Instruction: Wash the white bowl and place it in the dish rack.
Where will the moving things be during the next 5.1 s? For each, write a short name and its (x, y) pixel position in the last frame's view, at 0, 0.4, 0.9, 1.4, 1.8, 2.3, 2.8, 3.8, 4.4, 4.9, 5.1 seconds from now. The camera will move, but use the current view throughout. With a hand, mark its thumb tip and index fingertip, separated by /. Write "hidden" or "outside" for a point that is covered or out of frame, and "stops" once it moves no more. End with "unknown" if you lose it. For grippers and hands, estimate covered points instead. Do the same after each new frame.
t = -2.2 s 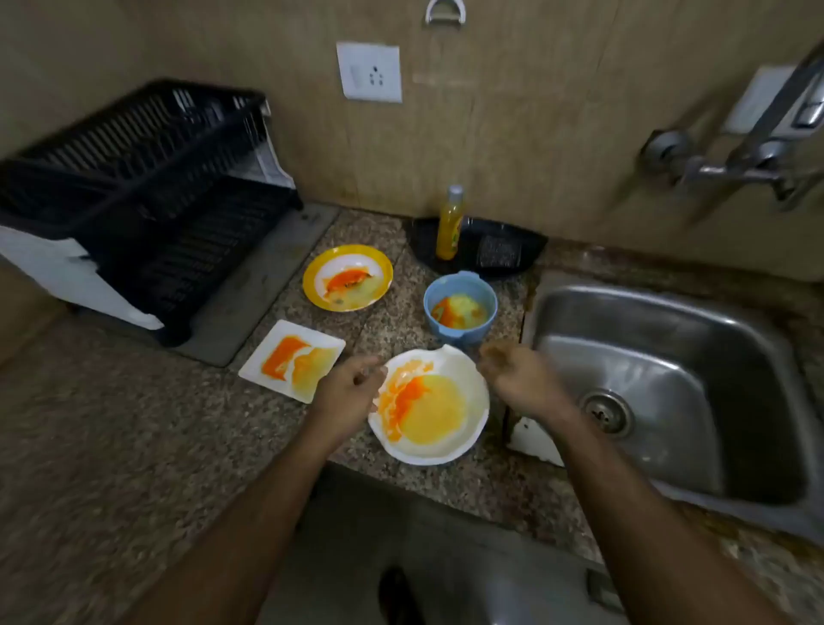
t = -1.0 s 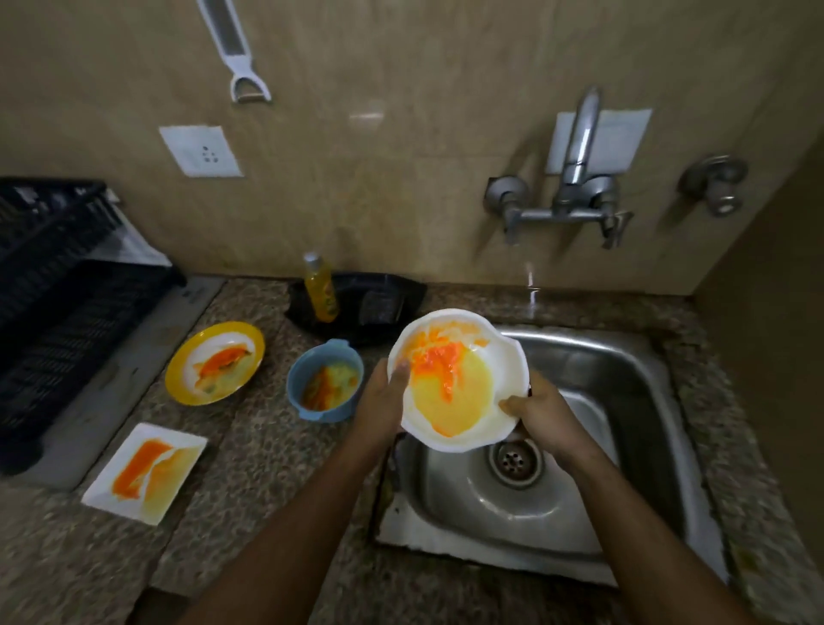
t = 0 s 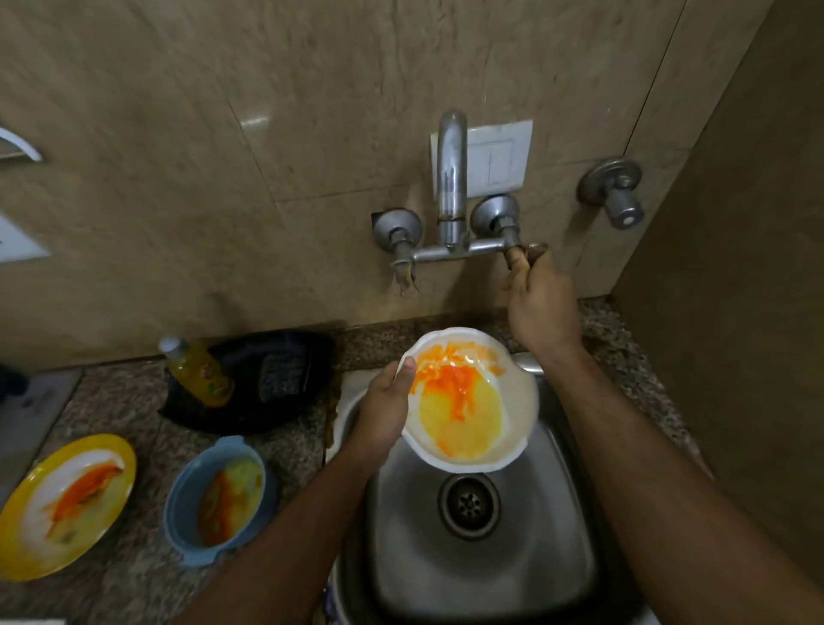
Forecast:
white scalloped bowl: (467, 399) (474, 401) (485, 417) (497, 394) (488, 387) (451, 386) (445, 395) (486, 364) (477, 368) (459, 391) (472, 377)
left hand: (413, 354)/(429, 361) (416, 357)/(432, 362) (440, 350)/(455, 368) (444, 336)/(459, 359) (441, 332)/(453, 350) (430, 313)/(434, 337) (432, 318)/(435, 342) (435, 315)/(452, 334) (451, 301)/(450, 332) (454, 313)/(455, 337) (437, 339)/(442, 340)
right hand: (519, 253)/(516, 265) (521, 252)/(512, 262) (514, 364)/(497, 346) (434, 420)/(438, 366) (443, 413)/(436, 364) (458, 403)/(470, 353) (490, 365)/(507, 335) (423, 425)/(420, 375) (446, 440)/(435, 385) (494, 350)/(499, 339) (513, 364)/(518, 359)

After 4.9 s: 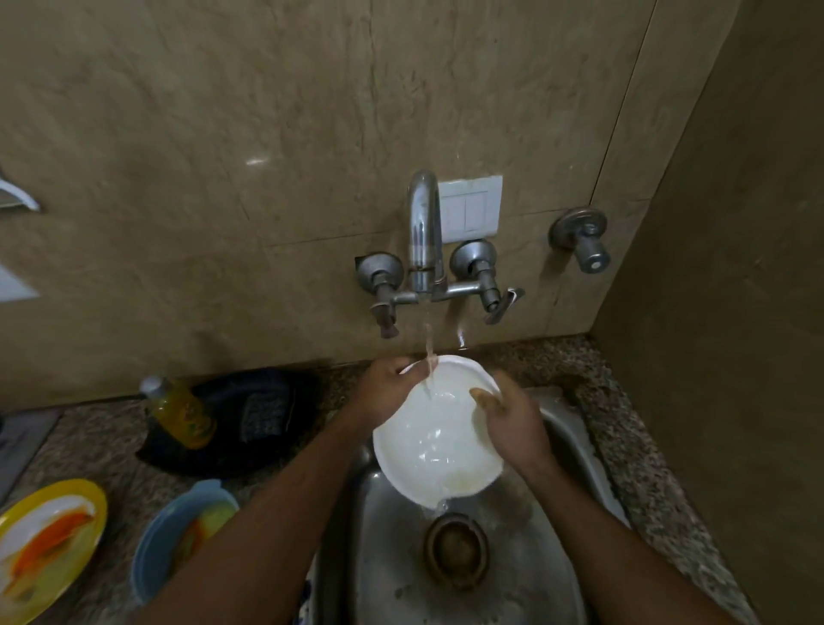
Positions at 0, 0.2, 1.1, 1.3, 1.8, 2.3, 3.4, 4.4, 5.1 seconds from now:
white scalloped bowl: (439, 432) (452, 417) (464, 416) (463, 415) (459, 426) (466, 427) (495, 392) (463, 385) (458, 396)
left hand: (433, 353)/(435, 376) (417, 379)/(424, 379) (408, 368)/(427, 392) (412, 366)/(425, 391) (408, 375)/(423, 398) (414, 377)/(434, 395) (440, 341)/(458, 360) (420, 348)/(432, 357) (419, 352)/(429, 363)
right hand: (474, 389)/(479, 378) (494, 403)/(499, 398) (407, 440)/(409, 392) (408, 436)/(416, 389) (409, 445)/(414, 399) (421, 441)/(420, 393) (420, 433)/(432, 374) (437, 479)/(422, 405) (437, 489)/(415, 422)

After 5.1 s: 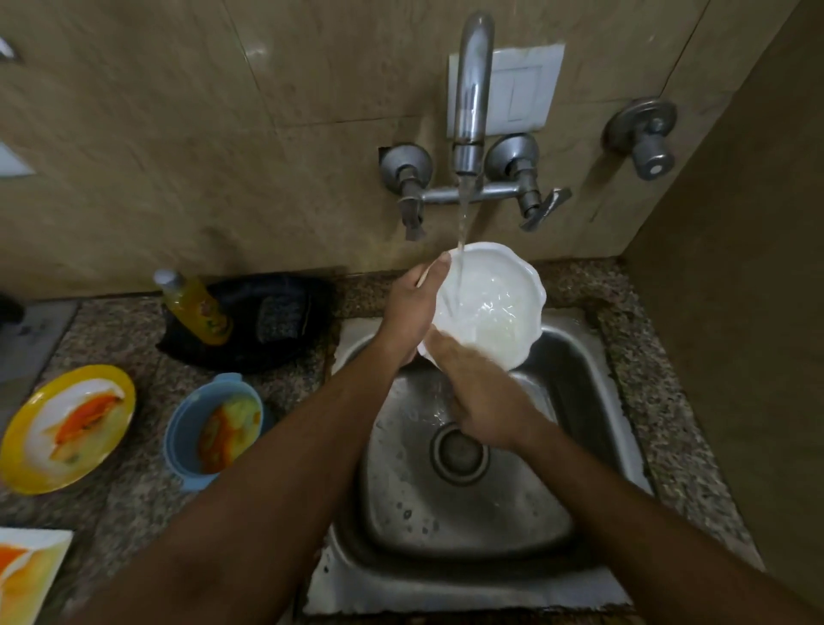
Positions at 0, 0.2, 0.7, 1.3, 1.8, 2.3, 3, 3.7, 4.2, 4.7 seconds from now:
white scalloped bowl: (483, 307) (475, 306) (464, 308) (452, 318) (447, 319) (455, 312) (448, 315) (446, 337) (477, 362) (499, 356)
left hand: (446, 259)/(455, 272) (440, 254)/(449, 272) (436, 254)/(440, 276) (421, 262)/(426, 276) (425, 253)/(425, 275) (410, 300)/(407, 301) (409, 293)/(409, 290) (409, 313)/(405, 309) (438, 324)/(447, 338) (473, 290)/(480, 315)
right hand: (453, 396)/(435, 331) (435, 396)/(425, 331) (453, 404)/(434, 342) (453, 411)/(430, 352) (466, 386)/(452, 356) (442, 391)/(434, 351) (439, 381)/(447, 332) (455, 380)/(456, 339) (445, 376)/(441, 328) (546, 329)/(553, 293)

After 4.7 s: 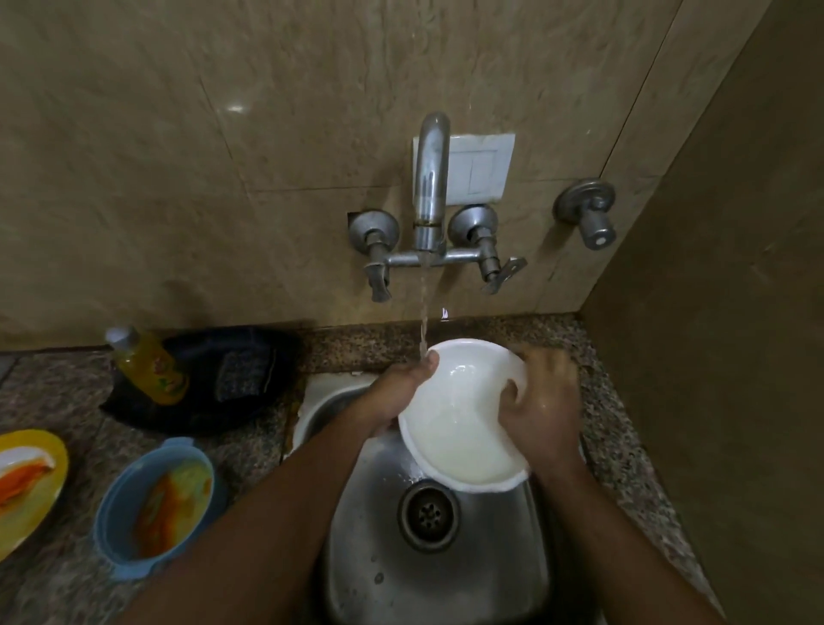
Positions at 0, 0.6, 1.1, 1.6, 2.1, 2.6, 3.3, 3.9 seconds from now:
white scalloped bowl: (465, 415) (456, 373) (431, 396) (418, 422) (408, 417) (414, 411) (387, 394) (397, 406)
left hand: (438, 349)/(446, 373) (368, 358)/(377, 368) (400, 356)/(418, 365) (390, 347)/(401, 360) (377, 351)/(385, 375) (375, 339)/(386, 373) (330, 347)/(344, 363) (374, 320)/(378, 351)
right hand: (509, 388)/(514, 352) (484, 392)/(488, 374) (450, 435)/(461, 380) (424, 344)/(419, 323) (437, 349)/(429, 359) (449, 333)/(430, 357) (429, 331)/(419, 346) (410, 325)/(408, 352)

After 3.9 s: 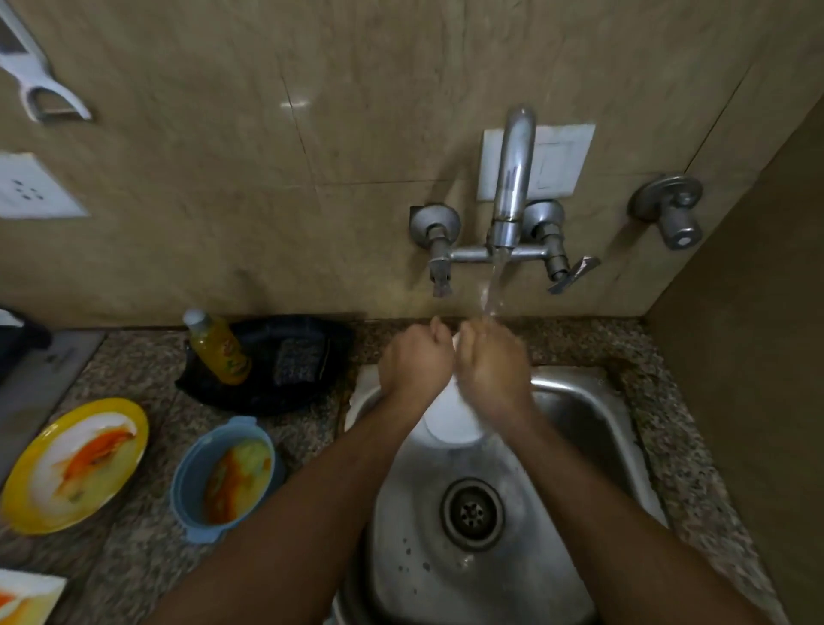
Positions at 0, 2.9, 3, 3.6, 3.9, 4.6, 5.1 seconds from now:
white scalloped bowl: (452, 402) hidden (459, 378) (459, 385) (486, 360) (486, 352) (454, 364)
right hand: (469, 322)/(464, 349) (459, 397)/(468, 346) (454, 401)/(460, 350) (485, 399)/(489, 346) (553, 341)/(538, 339) (530, 357)/(511, 350) (511, 357)/(490, 351)

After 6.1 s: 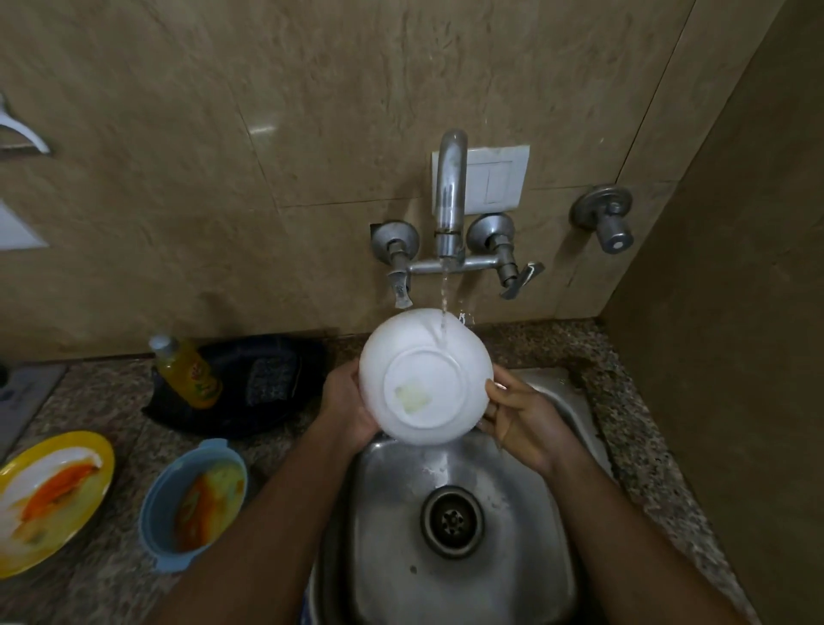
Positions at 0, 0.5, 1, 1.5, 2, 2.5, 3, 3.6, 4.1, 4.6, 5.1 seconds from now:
white scalloped bowl: (426, 376) (464, 383) (461, 414) (444, 412) (470, 382) (460, 401) (447, 419) (429, 427) (436, 429) (445, 415) (439, 433)
left hand: (373, 365)/(394, 359) (404, 355)/(416, 364) (418, 407)/(421, 396) (396, 388)/(394, 383) (425, 381)/(426, 354) (410, 383)/(413, 357) (390, 404)/(396, 371) (371, 421)/(372, 417) (373, 422)/(380, 416) (360, 411)/(380, 400) (361, 431)/(373, 407)
right hand: (481, 384)/(470, 360) (528, 366)/(484, 387) (505, 412)/(482, 379) (482, 410)/(468, 390) (523, 331)/(510, 317) (505, 278)/(508, 288) (508, 411)/(488, 391) (508, 434)/(487, 404) (514, 442)/(488, 413) (532, 442)/(504, 385) (517, 447)/(493, 405)

